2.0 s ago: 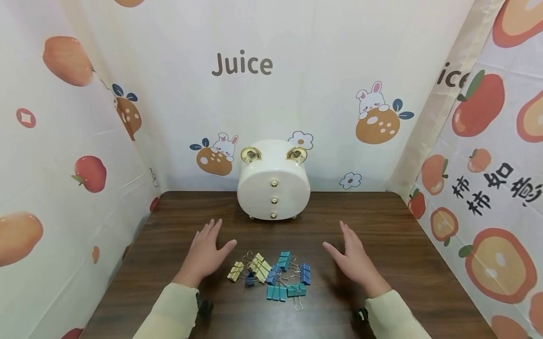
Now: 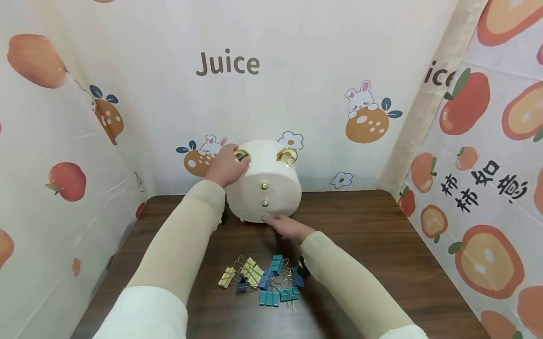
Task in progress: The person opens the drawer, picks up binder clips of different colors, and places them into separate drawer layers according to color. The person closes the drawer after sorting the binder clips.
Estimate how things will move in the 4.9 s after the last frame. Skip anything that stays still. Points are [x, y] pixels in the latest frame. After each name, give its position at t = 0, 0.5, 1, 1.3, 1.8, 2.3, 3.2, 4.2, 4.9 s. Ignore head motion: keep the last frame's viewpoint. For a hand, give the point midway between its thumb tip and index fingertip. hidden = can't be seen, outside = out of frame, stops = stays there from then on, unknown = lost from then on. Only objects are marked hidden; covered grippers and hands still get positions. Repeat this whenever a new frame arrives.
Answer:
right hand: [268, 221] [263, 218] [262, 223] [260, 224] [259, 226] [261, 224] [261, 226] [260, 232] [260, 235]

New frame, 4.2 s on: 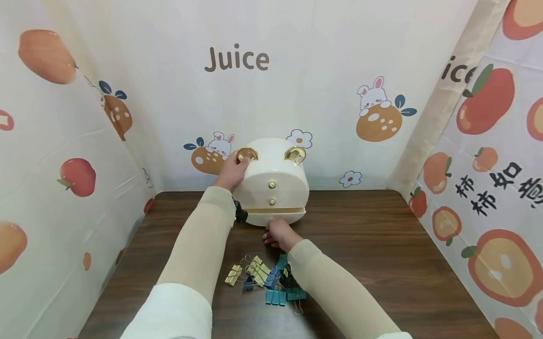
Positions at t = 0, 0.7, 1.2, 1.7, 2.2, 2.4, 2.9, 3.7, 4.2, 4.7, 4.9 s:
right hand: [267, 231] [267, 234] [267, 236] [266, 235] [266, 238] [265, 238] [263, 240] [245, 256] [245, 266] stops

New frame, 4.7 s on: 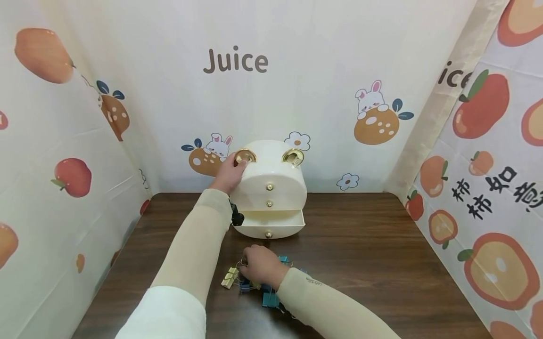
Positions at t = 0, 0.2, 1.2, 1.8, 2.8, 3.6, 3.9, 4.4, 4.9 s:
yellow binder clip: hidden hidden [242, 248] [254, 228] [250, 219] hidden hidden hidden hidden
right hand: [243, 268] [243, 269] [245, 241] [252, 222] [253, 217] [254, 227] [253, 225] [250, 224] [245, 240]

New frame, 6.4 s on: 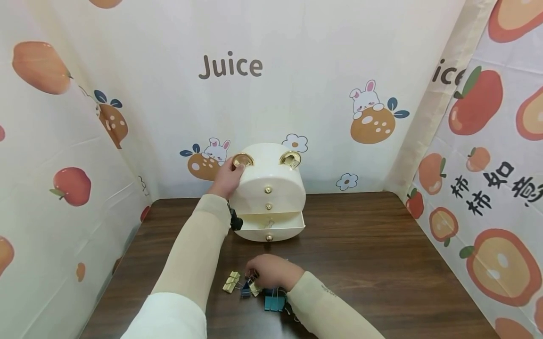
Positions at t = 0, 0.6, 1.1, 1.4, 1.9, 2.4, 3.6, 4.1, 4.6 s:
yellow binder clip: [255, 287] [254, 285] [253, 283] [256, 280] [259, 273] [262, 257] [274, 220] [274, 223] [271, 226]
blue binder clip: [245, 291] [241, 287] [238, 284] [239, 281] [243, 275] stops
right hand: [252, 284] [251, 282] [249, 277] [252, 273] [257, 265] [262, 250] [277, 217] [279, 223] [278, 228]

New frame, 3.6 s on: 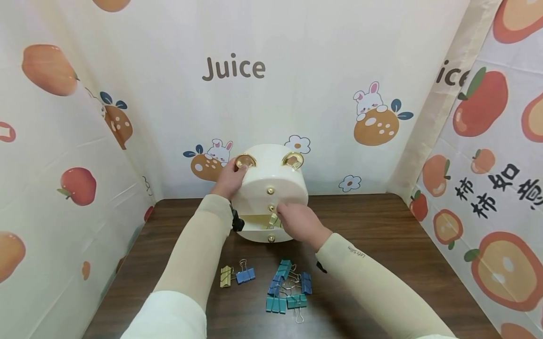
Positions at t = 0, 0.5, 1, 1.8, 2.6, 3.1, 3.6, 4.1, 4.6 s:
right hand: [279, 218] [281, 224] [280, 228] [258, 238] [227, 280] [216, 296] [218, 287] [218, 289] [217, 295]

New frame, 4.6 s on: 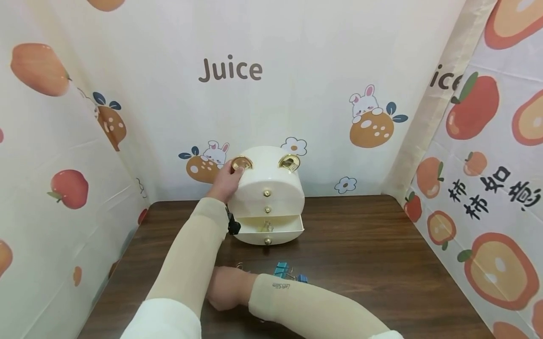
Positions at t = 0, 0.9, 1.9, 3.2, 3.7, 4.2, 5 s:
right hand: [213, 299] [221, 304] [246, 256] [248, 228] [248, 230] [246, 228] [252, 224]

